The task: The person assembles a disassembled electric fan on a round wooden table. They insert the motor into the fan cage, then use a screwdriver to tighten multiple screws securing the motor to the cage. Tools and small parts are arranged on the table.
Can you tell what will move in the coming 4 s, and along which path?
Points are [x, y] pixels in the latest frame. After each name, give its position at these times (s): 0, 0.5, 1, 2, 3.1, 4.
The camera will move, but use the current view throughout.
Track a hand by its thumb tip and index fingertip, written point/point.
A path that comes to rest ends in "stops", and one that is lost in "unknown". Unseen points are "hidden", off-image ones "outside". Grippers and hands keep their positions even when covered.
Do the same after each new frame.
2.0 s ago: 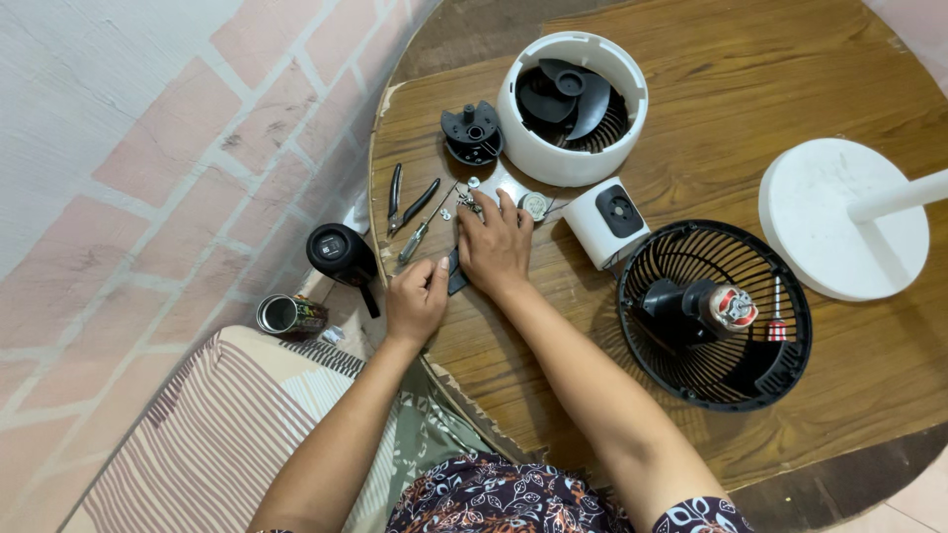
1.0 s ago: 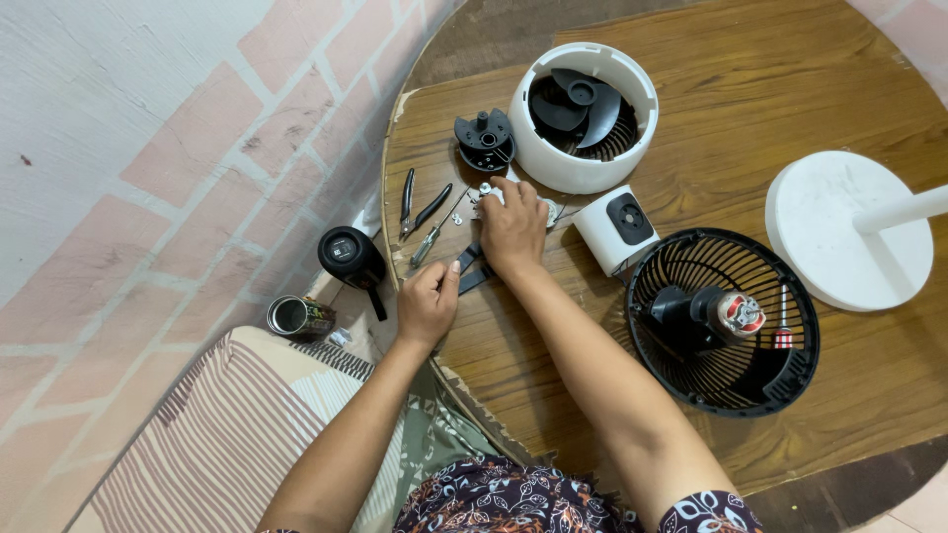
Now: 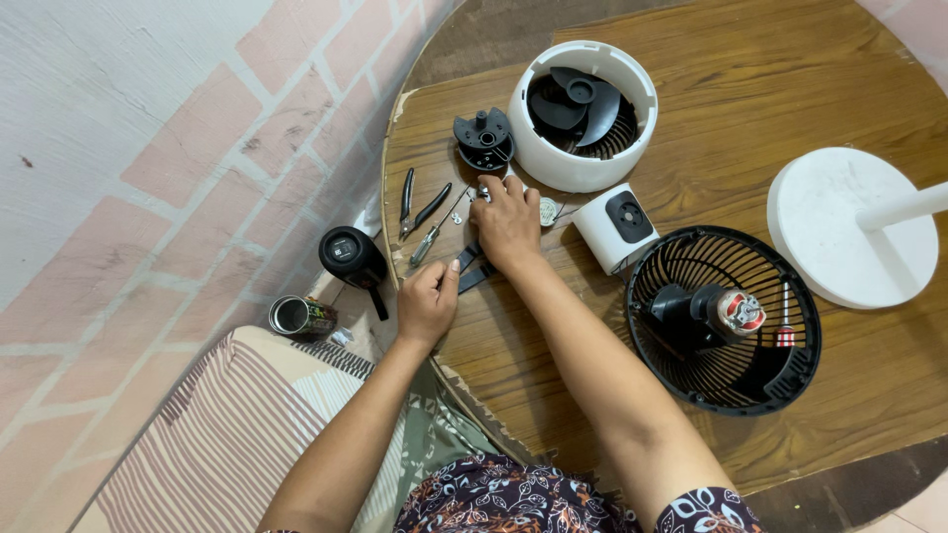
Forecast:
screwdriver with stars-and-stripes handle: [785, 332] [785, 332] [785, 332] [785, 332] [785, 332] [760, 343]
small silver screw: hidden hidden hidden hidden [700, 392] [736, 348]
left hand: [455, 262]/[444, 284] [454, 262]/[444, 282] [454, 263]/[444, 285] [453, 263]/[444, 283] [692, 386]/[695, 372] [738, 344]/[738, 339]
right hand: [480, 218]/[480, 216] [478, 220]/[481, 217] [482, 213]/[483, 211] [487, 221]/[487, 219] [704, 391]/[719, 389] [792, 396]/[832, 392]

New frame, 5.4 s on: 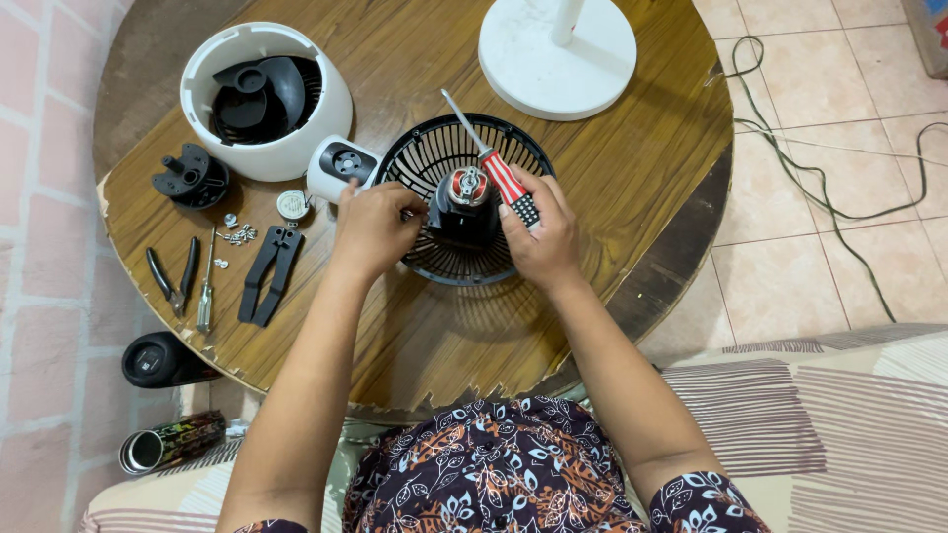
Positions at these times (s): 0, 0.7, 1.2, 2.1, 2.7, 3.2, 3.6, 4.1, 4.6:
black fan cage with motor: [465, 200] [480, 216] [479, 216] [478, 218] [478, 219] [479, 212] [470, 209] [476, 216] [478, 217]
screwdriver with stars-and-stripes handle: [496, 169] [504, 207] [504, 224] [503, 224] [507, 219] [503, 223] [494, 233] [485, 233] [482, 230]
small silver screw: hidden [425, 217] [431, 217] [434, 218] [433, 215] [439, 221] [433, 231] [436, 242] [436, 242]
left hand: [420, 217]/[420, 215] [433, 217]/[428, 203] [431, 218]/[427, 205] [429, 219]/[428, 207] [430, 226]/[437, 200] [404, 216]/[414, 179] [402, 216]/[374, 166] [405, 239]/[385, 180] [407, 241]/[392, 183]
right hand: [505, 208]/[516, 171] [524, 217]/[540, 201] [519, 222]/[535, 210] [516, 224]/[530, 212] [523, 221]/[536, 206] [515, 226]/[530, 211] [497, 236]/[513, 222] [479, 230]/[494, 216] [475, 226]/[490, 212]

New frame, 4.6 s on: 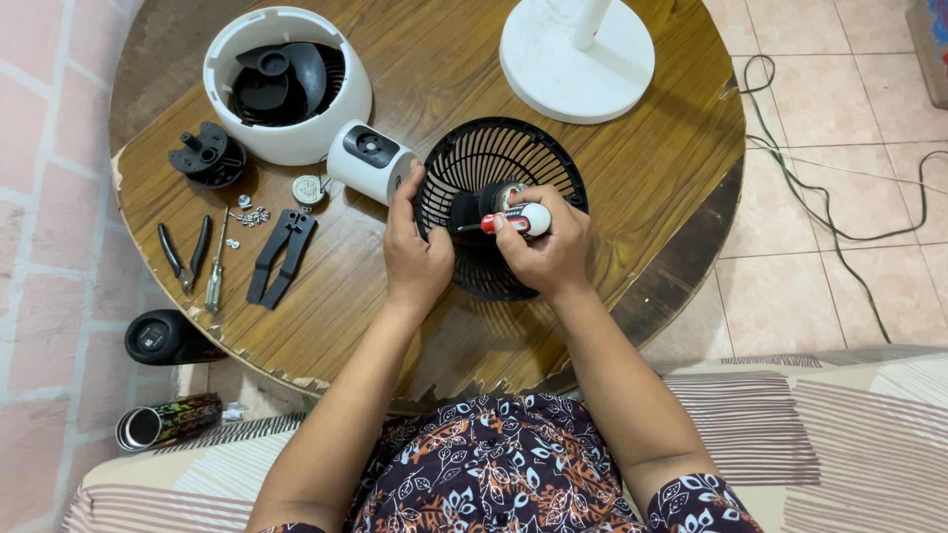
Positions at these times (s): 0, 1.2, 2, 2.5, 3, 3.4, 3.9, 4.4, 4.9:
screwdriver with stars-and-stripes handle: [496, 224] [462, 195] [475, 213] [471, 211] [468, 208] [465, 210] [465, 207] [464, 208] [472, 207]
left hand: [427, 227]/[418, 168] [420, 234]/[410, 182] [472, 240]/[457, 219] stops
right hand: [500, 216]/[516, 204] [437, 210]/[441, 160] [445, 234]/[490, 196] [481, 207]/[457, 182] [451, 226]/[472, 193] [473, 205]/[460, 186] [455, 226]/[473, 190] [463, 216]/[464, 189] [466, 220]/[465, 174]

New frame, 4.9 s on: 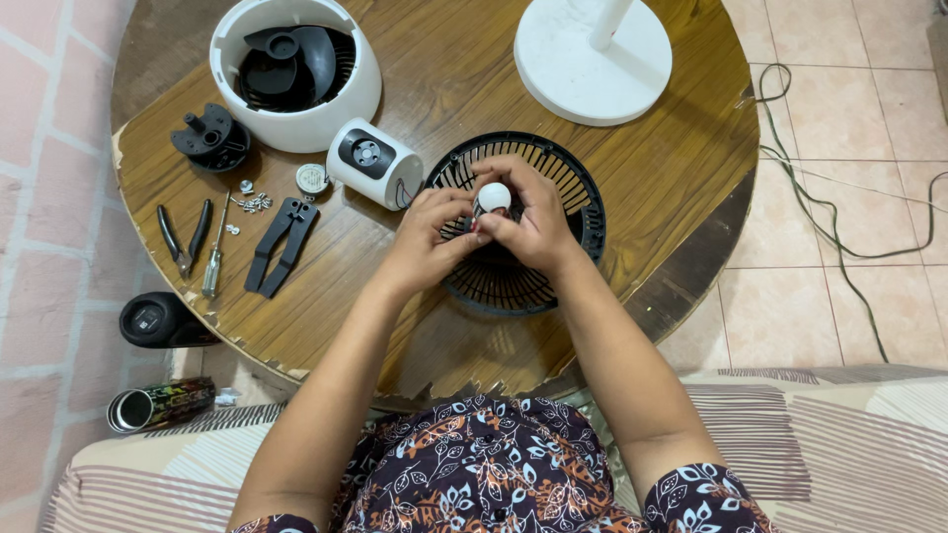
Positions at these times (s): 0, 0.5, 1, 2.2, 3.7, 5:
right hand: [481, 219]/[481, 173] [467, 222]/[490, 202] [479, 216]/[471, 183] [461, 231]/[498, 199] [478, 235]/[468, 188] [468, 238]/[482, 195]

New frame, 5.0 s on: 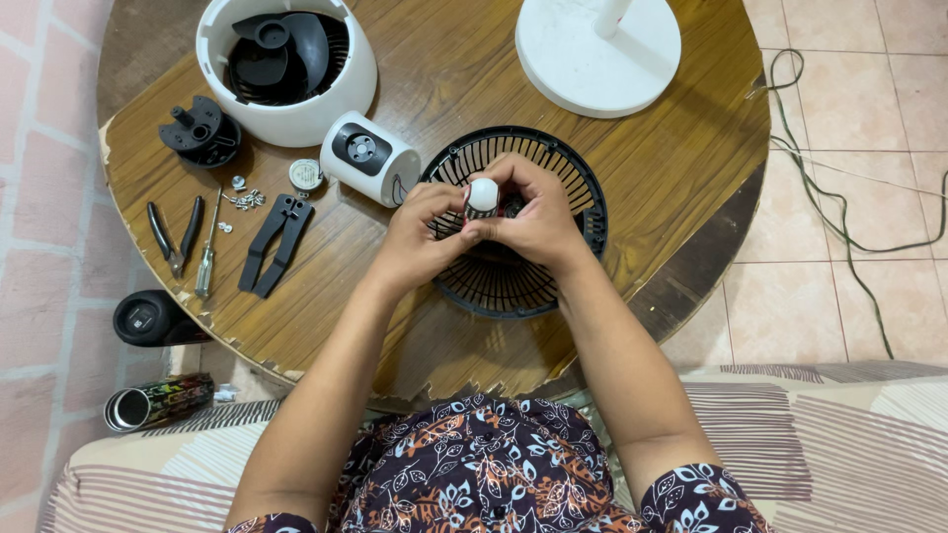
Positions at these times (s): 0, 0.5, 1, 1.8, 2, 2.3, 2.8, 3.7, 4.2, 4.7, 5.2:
screwdriver with stars-and-stripes handle: [478, 204] [471, 207] [473, 215] [474, 215] [470, 214] [469, 211] [466, 216] [473, 206] [477, 207] [503, 199] [586, 186]
left hand: [480, 235]/[468, 211] [474, 236]/[457, 209] [475, 240]/[458, 215] [469, 241]/[466, 218] [469, 240]/[460, 216] [472, 234]/[454, 220] [469, 242]/[459, 224] [473, 237]/[469, 213] [476, 236]/[474, 207] [441, 234]/[474, 197] [416, 218]/[443, 177]
right hand: [466, 233]/[481, 190] [471, 230]/[464, 182] [454, 240]/[486, 201] [454, 237]/[487, 204] [453, 237]/[480, 202] [471, 234]/[455, 181] [468, 233]/[467, 199] [462, 231]/[465, 190] [469, 231]/[471, 183] [498, 210]/[511, 165] [619, 201]/[633, 187]

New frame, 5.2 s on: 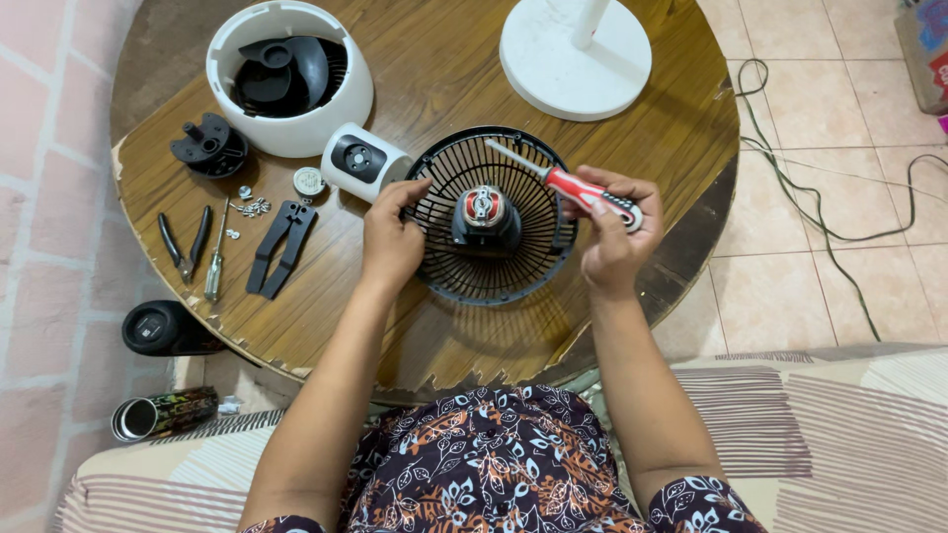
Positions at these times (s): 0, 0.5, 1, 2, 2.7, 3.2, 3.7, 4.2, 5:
screwdriver with stars-and-stripes handle: [572, 187] [595, 186] [578, 189] [570, 180] stops
left hand: [404, 223]/[429, 183] [388, 210]/[411, 171] [391, 211]/[412, 173] [360, 203]/[365, 179] [240, 262]/[214, 244] stops
right hand: [602, 201]/[615, 186] [600, 203]/[606, 190] [573, 209]/[582, 183] [555, 209]/[551, 192] [336, 284]/[318, 261] [275, 281]/[261, 259] [239, 238]/[227, 222] [235, 217]/[233, 194] [237, 222]/[244, 213]

